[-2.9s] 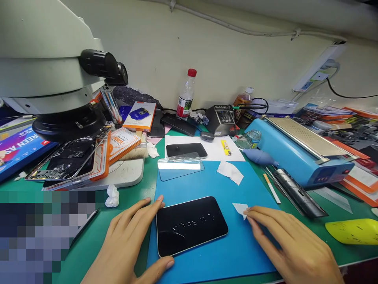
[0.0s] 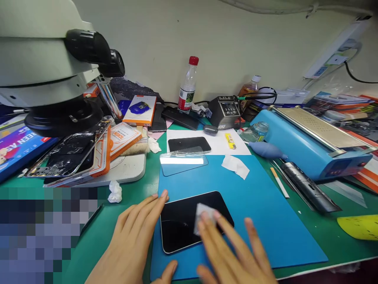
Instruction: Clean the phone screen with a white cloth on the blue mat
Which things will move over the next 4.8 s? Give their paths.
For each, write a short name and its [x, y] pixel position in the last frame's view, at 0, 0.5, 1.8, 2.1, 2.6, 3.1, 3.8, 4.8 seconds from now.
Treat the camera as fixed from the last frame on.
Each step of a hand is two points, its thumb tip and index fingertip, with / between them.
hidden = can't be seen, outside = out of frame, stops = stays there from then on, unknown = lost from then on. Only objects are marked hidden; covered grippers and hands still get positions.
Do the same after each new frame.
small square wipe: [204, 218] [205, 200] [185, 215] [195, 209] [172, 203] [219, 207] [221, 204] [223, 224]
left hand: [158, 241]/[167, 197] [154, 244]/[166, 194] [161, 246]/[161, 189] [162, 247]/[160, 188] [159, 239]/[159, 190] [160, 233]/[161, 191] [164, 230]/[163, 191] [163, 234]/[163, 191]
right hand: [203, 249]/[201, 219] [188, 244]/[192, 207] [175, 258]/[172, 220] [179, 245]/[178, 210] [175, 246]/[177, 209] [206, 237]/[204, 208] [227, 247]/[222, 212] [209, 258]/[207, 217]

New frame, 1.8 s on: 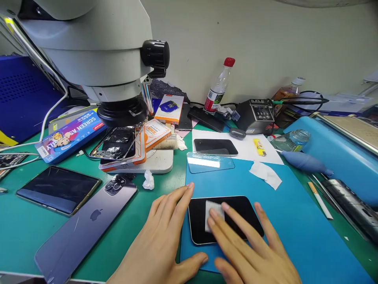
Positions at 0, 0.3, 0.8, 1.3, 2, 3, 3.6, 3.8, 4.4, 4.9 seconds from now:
small square wipe: [214, 215] [224, 212] [201, 201] [252, 214] [254, 212] [255, 232] [229, 205] [232, 221] [223, 235] [202, 210]
left hand: [188, 240]/[195, 186] [189, 241]/[195, 185] [186, 233]/[191, 187] [187, 227]/[192, 188] [193, 226]/[194, 188] [191, 229]/[194, 189] [191, 231]/[194, 189] [190, 232]/[194, 191] [187, 233]/[193, 190] [186, 236]/[196, 190]
right hand: [205, 253]/[202, 218] [209, 242]/[208, 209] [206, 242]/[208, 208] [236, 241]/[234, 212] [259, 256]/[255, 220] [239, 262]/[238, 221] [227, 253]/[228, 215] [221, 261]/[222, 222] [205, 282]/[208, 231] [194, 261]/[198, 219]

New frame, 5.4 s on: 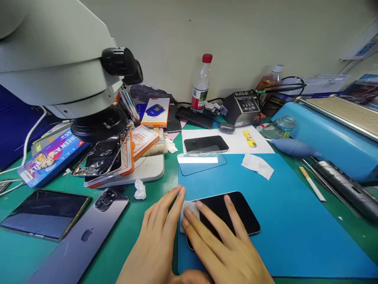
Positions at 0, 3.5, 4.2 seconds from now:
small square wipe: [190, 215] [293, 208] [293, 208]
white cleaning cloth: [258, 166] hidden [191, 209]
left hand: [188, 250]/[185, 191] [187, 235]/[188, 195] [175, 233]/[182, 194]

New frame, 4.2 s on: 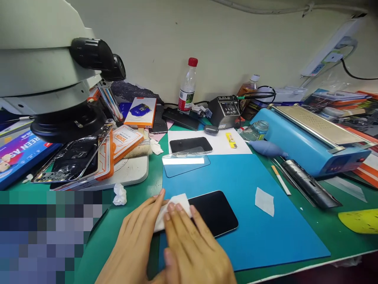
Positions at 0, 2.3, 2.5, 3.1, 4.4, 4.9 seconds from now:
white cleaning cloth: [173, 211] [178, 236] [190, 234] hidden [221, 221] [214, 192]
left hand: [156, 237]/[164, 195] [154, 217]/[169, 191] [151, 216]/[167, 194] [152, 216]/[165, 189] [161, 232]/[166, 183] [160, 230]/[165, 181]
right hand: [180, 246]/[173, 214] [186, 264]/[179, 232] [188, 276]/[181, 235] unknown

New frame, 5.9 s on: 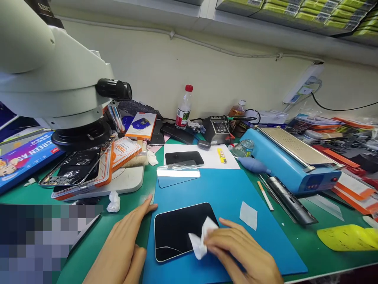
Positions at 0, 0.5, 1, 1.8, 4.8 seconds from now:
white cleaning cloth: [203, 237] [235, 191] [233, 182] [225, 180] [225, 180]
left hand: [134, 235]/[148, 199] [136, 232]/[149, 199] [144, 227]/[154, 199] [170, 190]/[169, 160] unknown
right hand: [216, 248]/[209, 250] [242, 187]/[239, 181] [243, 190]/[242, 181] [249, 193]/[244, 174] unknown

